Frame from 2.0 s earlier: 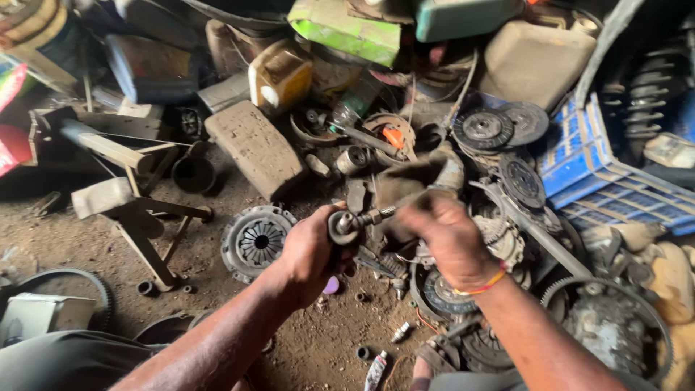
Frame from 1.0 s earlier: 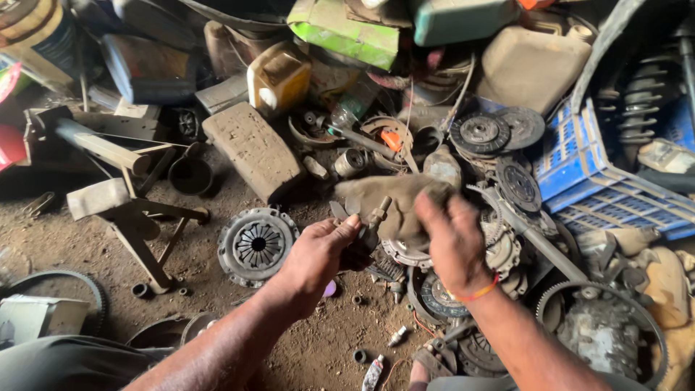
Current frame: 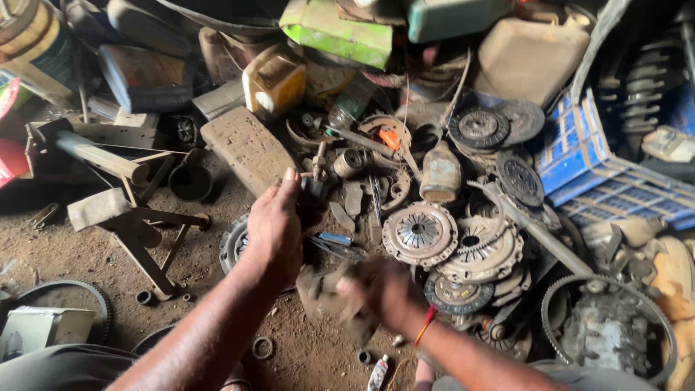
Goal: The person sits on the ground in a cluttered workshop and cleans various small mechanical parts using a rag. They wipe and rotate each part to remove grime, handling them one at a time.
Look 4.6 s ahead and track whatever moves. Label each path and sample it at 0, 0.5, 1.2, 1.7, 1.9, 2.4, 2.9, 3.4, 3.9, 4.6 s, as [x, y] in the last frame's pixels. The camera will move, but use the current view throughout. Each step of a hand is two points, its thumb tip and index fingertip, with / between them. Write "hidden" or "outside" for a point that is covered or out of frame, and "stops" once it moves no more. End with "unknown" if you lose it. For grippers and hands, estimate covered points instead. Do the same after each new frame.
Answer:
metal ball joint with threaded rod: [308, 185] [359, 212] [365, 239] [379, 225] [364, 217] [367, 219] [335, 231] hidden hidden [332, 215]
dirty brown rag: [339, 293] [367, 221] [385, 234] [403, 237] [383, 217] [385, 227] [383, 248] [350, 207] [352, 230] [354, 272]
left hand: [286, 172]/[306, 188] [351, 219]/[355, 206] [362, 239]/[373, 222] [363, 221]/[374, 207] [355, 218]/[361, 198] [362, 212]/[370, 216] [314, 198]/[344, 210] [317, 198]/[359, 215] [328, 215]/[350, 219] [328, 206]/[324, 202]
right hand: [347, 283]/[346, 284] [373, 231]/[368, 219] [388, 226]/[377, 223] [413, 197]/[396, 218] [389, 210]/[371, 211] [374, 235]/[376, 223] [390, 211]/[378, 226] [344, 248]/[351, 216] [355, 254]/[351, 228] [360, 278]/[345, 266]

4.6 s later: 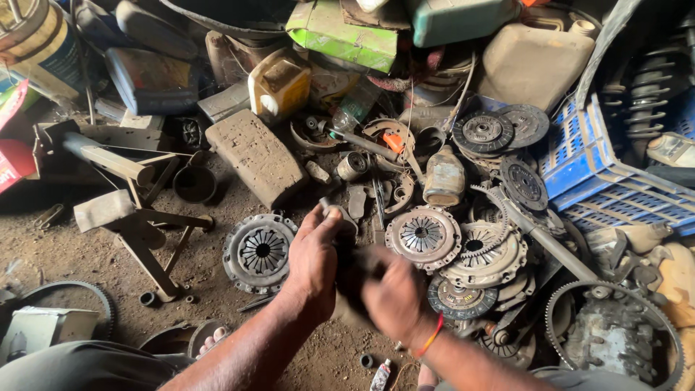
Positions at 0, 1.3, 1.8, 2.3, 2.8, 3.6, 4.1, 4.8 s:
metal ball joint with threaded rod: [337, 219] hidden hidden [375, 234] hidden hidden [390, 260] [390, 265]
dirty brown rag: [358, 277] [398, 229] [364, 255] [493, 191] [362, 238] [365, 238] [402, 268] [372, 244]
left hand: [333, 210]/[328, 206] [369, 234]/[374, 248] [362, 279]/[373, 300] [359, 242]/[368, 268] [359, 250]/[360, 270] [371, 256]/[368, 246] [387, 285]/[371, 280] [367, 262]/[365, 266]
right hand: [364, 282]/[349, 270] [396, 244]/[385, 223] [356, 259]/[360, 259] [513, 164]/[494, 168] [368, 257]/[355, 241] [375, 242]/[367, 228] [403, 234]/[394, 236] [371, 248]/[359, 243]

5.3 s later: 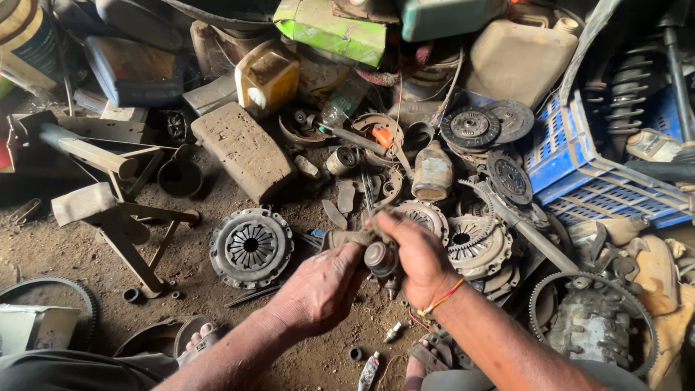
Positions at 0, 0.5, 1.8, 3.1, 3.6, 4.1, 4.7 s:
metal ball joint with threaded rod: [378, 257] [364, 243] [357, 226] [339, 225] [372, 231] [366, 222] [311, 190]
dirty brown rag: [356, 236] [361, 212] [372, 231] [344, 264] [383, 236] [402, 216] [366, 253]
left hand: [364, 269]/[365, 257] [357, 245]/[381, 226] [354, 229]/[362, 220] [329, 230]/[335, 236] [355, 224]/[350, 194] [361, 236]/[374, 228] [306, 205]/[311, 186]
right hand: [388, 216]/[377, 224] [381, 226]/[358, 217] [366, 224]/[373, 213] [367, 256]/[351, 247] [395, 206]/[398, 196] [418, 191]/[420, 182] [380, 247]/[369, 245]

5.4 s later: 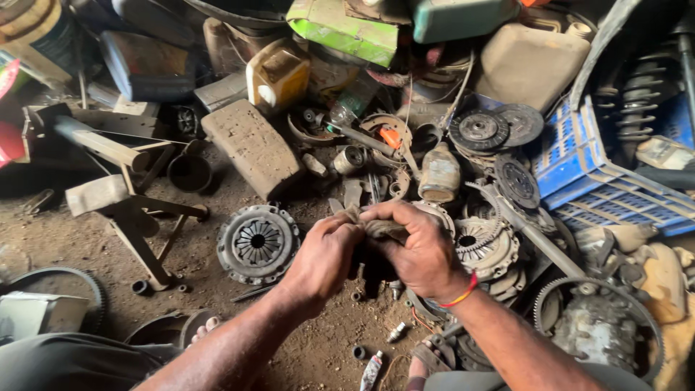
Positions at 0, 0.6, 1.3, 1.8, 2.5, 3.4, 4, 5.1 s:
metal ball joint with threaded rod: hidden hidden hidden [359, 235] [338, 235] [356, 212] [366, 219] [312, 204]
dirty brown rag: [378, 237] [384, 225] [375, 220] [391, 230] [426, 210] [377, 260] [389, 259] [351, 254]
left hand: [357, 228]/[367, 241] [379, 242]/[380, 229] [368, 239]/[355, 179] [377, 235]/[377, 231] [325, 203]/[356, 216] [352, 211]/[348, 193] [368, 227]/[345, 236] [283, 188]/[315, 204]
right hand: [367, 238]/[363, 219] [399, 208]/[396, 205] [383, 230]/[365, 211] [393, 211]/[384, 215] [458, 177]/[433, 175] [381, 246]/[373, 228] [392, 241]/[383, 231] [362, 247]/[352, 225]

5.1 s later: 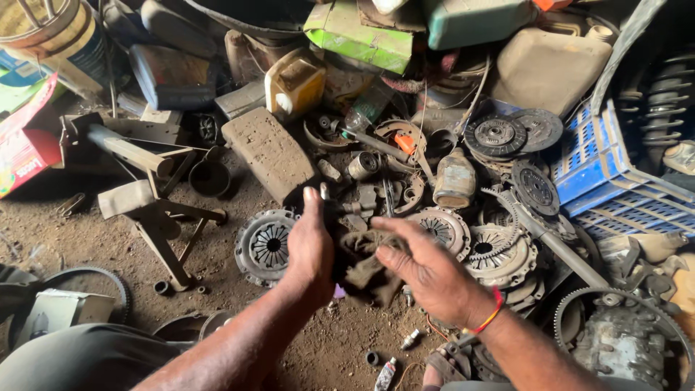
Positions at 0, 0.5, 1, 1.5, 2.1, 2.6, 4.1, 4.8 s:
metal ball joint with threaded rod: [331, 209] [316, 187] [320, 172] [317, 195] [363, 219] [396, 229] [364, 231] [366, 234]
dirty brown rag: [369, 258] [369, 240] [351, 287] [413, 237] [372, 259] [420, 237] [363, 318] [363, 318]
left hand: [304, 192]/[335, 208] [285, 165]/[314, 173] [285, 151]/[318, 178] [290, 175]/[321, 197] [350, 209]/[371, 232] [392, 225]/[392, 232] [353, 214]/[369, 227] [350, 211]/[367, 230]
right hand: [381, 252]/[370, 229] [435, 231]/[424, 232] [363, 293]/[341, 295] [454, 209]/[424, 205] [395, 260]/[387, 239] [441, 208]/[428, 206] [384, 244]/[399, 237] [387, 248]/[405, 230]

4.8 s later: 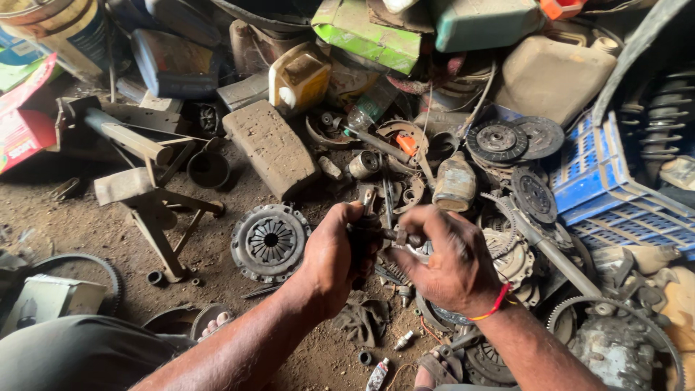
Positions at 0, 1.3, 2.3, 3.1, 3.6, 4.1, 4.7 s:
metal ball joint with threaded rod: [370, 232] [360, 230] [359, 227] [351, 220] [347, 205] [352, 207] [359, 226]
dirty brown rag: [364, 319] [364, 319] [364, 319] [364, 319] [356, 306] [355, 293] [421, 229]
left hand: [354, 209]/[371, 229] [349, 205]/[364, 228] [345, 205]/[356, 223] [337, 202]/[351, 216] [332, 194]/[352, 200] [337, 182]/[352, 199] [348, 198]/[354, 226]
right hand: [392, 247]/[410, 231] [388, 235]/[402, 232] [384, 238]/[400, 227] [402, 231]/[403, 239] [365, 334]/[358, 321] [380, 281]/[380, 279] [469, 215]/[461, 204]

